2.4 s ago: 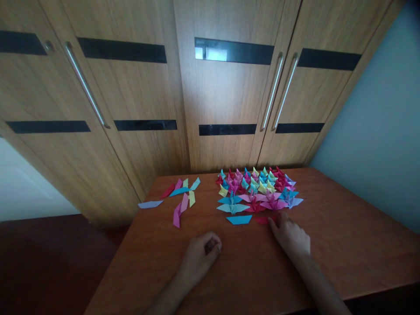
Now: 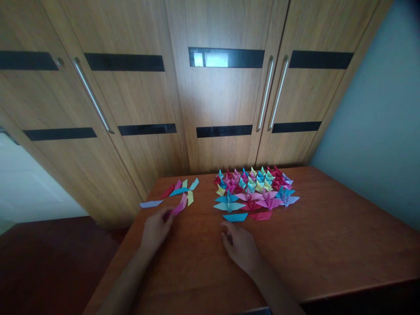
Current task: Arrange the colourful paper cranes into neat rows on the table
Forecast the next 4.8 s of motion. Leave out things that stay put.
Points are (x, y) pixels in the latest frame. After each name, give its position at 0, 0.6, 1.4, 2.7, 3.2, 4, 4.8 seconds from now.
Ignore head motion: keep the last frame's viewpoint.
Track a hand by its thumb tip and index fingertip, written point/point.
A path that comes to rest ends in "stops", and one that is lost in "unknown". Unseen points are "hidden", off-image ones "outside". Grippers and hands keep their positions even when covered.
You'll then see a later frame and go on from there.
bright pink folded paper boat: (177, 209) (231, 225) (260, 216) (284, 213) stops
lavender folded paper boat: (151, 204) (151, 204) (151, 204) (151, 204) (151, 204) (156, 205) (166, 214)
left hand: (173, 214)/(176, 210) (228, 227)/(229, 225) (223, 227)/(222, 231) (224, 228)/(223, 232) (215, 218)/(215, 223) (157, 209)/(157, 206) (162, 217)/(165, 216)
right hand: (226, 234)/(221, 226) (228, 224)/(229, 232) (266, 214)/(264, 214) (291, 211)/(295, 209) (238, 228)/(235, 230) (213, 239)/(208, 242) (213, 238)/(209, 242)

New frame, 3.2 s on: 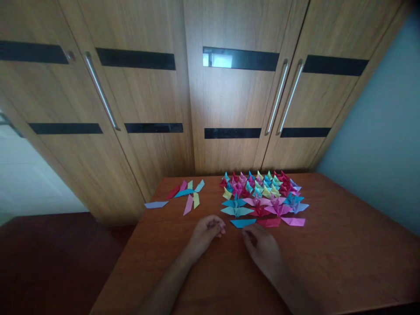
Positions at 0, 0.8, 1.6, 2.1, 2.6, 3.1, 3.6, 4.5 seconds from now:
lavender folded paper boat: (156, 205) (162, 206) (173, 216) (204, 206) (229, 225) (239, 223) (321, 216) hidden
left hand: (224, 223)/(224, 228) (163, 210)/(162, 207) (169, 219)/(171, 218) (204, 208)/(202, 204) (226, 227)/(228, 227) (226, 227)/(230, 230) (223, 225)/(225, 229) (224, 227)/(225, 230)
right hand: (248, 234)/(244, 236) (221, 244)/(216, 247) (221, 243)/(217, 247) (221, 237)/(218, 240) (230, 225)/(228, 226) (244, 220)/(244, 225) (324, 214)/(325, 222) unknown

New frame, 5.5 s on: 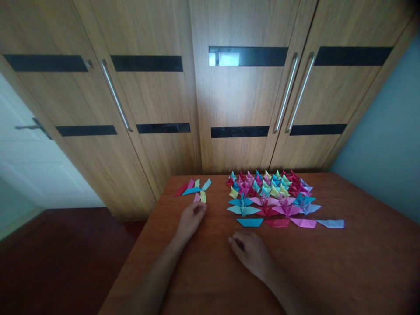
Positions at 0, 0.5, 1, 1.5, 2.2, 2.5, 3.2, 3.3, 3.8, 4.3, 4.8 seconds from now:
blue folded paper boat: (191, 191) (197, 190) (190, 197) (183, 203) (236, 230) (237, 235) (260, 242) (265, 241) (268, 232) stops
left hand: (206, 207)/(208, 208) (201, 196)/(200, 192) unknown
right hand: (232, 239)/(237, 250) (233, 239)/(237, 250) (233, 239)/(236, 249) (233, 239)/(236, 249) (242, 227)/(239, 230) (238, 230)/(238, 234) (266, 242)/(265, 238) (273, 241)/(271, 237) (293, 241)/(288, 238) stops

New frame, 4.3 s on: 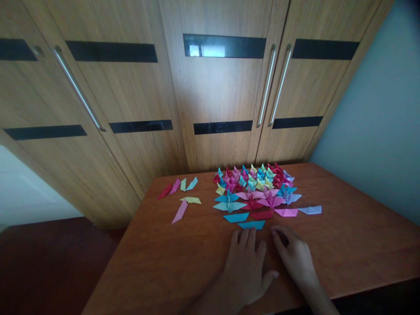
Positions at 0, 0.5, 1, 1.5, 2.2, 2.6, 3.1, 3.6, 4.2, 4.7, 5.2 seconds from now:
light pink folded paper boat: (180, 212) (180, 212) (180, 210) (184, 215) (224, 232) (241, 230) (283, 228) (279, 224) stops
right hand: (277, 234)/(272, 230) (277, 233)/(272, 230) (276, 234)/(271, 230) (271, 234)/(266, 231) (229, 229)/(228, 235) (252, 227)/(252, 231) (290, 228)/(295, 222) (287, 223)/(288, 214) (285, 222)/(284, 211) (214, 239)/(207, 239) (212, 244)/(205, 247)

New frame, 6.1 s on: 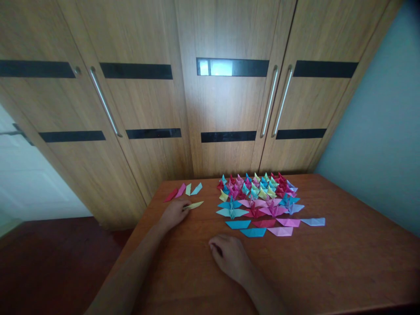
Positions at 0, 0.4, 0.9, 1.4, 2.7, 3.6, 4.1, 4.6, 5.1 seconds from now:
yellow folded paper boat: (194, 206) (217, 213) (225, 228) (266, 228) (307, 230) stops
red folded paper boat: (171, 195) (171, 195) (171, 195) (171, 195) (171, 195) (171, 195) (171, 195) (171, 196) (168, 215)
bright pink folded paper boat: (180, 191) (180, 191) (180, 191) (180, 191) (180, 191) (180, 191) (180, 191) (183, 188) (188, 204)
pale green folded paper boat: (188, 189) (188, 189) (188, 189) (188, 189) (188, 189) (188, 189) (188, 189) (190, 188) (195, 206)
left hand: (190, 208)/(193, 208) (214, 218)/(213, 222) (223, 230)/(221, 237) (225, 235)/(225, 241) (226, 237)/(225, 243) (226, 237)/(225, 242) (193, 205)/(197, 202) (200, 195)/(195, 187) (194, 217)/(196, 203)
right hand: (216, 246)/(209, 250) (222, 229)/(220, 229) (223, 227)/(224, 232) (270, 228)/(270, 225) (312, 228)/(318, 231) (306, 226)/(309, 222) (214, 239)/(207, 241) (211, 245)/(203, 248) (211, 245)/(204, 249)

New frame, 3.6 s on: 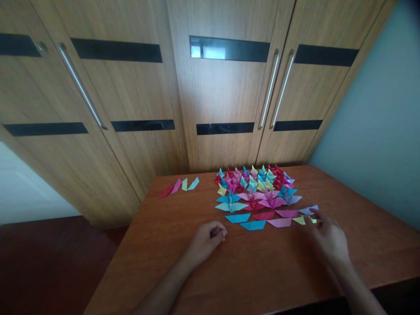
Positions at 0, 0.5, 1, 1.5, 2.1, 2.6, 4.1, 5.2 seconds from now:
red folded paper boat: (167, 191) (167, 191) (167, 193) (164, 213) (170, 210) (169, 207) (235, 241) (255, 236)
bright pink folded paper boat: (177, 186) (177, 186) (179, 184) (186, 200) (183, 206) stops
pale green folded paper boat: (184, 185) (184, 185) (186, 183) (193, 202) stops
light blue folded paper boat: (194, 184) (194, 184) (194, 184) (200, 190) stops
left hand: (227, 233)/(226, 238) (191, 201)/(194, 197) (197, 190)/(192, 182) (192, 214)/(194, 198) (169, 214)/(167, 212) (172, 210)/(171, 208) (228, 241)/(230, 243) (277, 289)/(266, 251)
right hand: (305, 217)/(307, 213) (215, 236)/(208, 237) (211, 241)/(203, 245) (211, 242)/(204, 246) (212, 242)/(205, 246) (212, 241)/(205, 246) (255, 237)/(254, 243) (278, 236)/(276, 239)

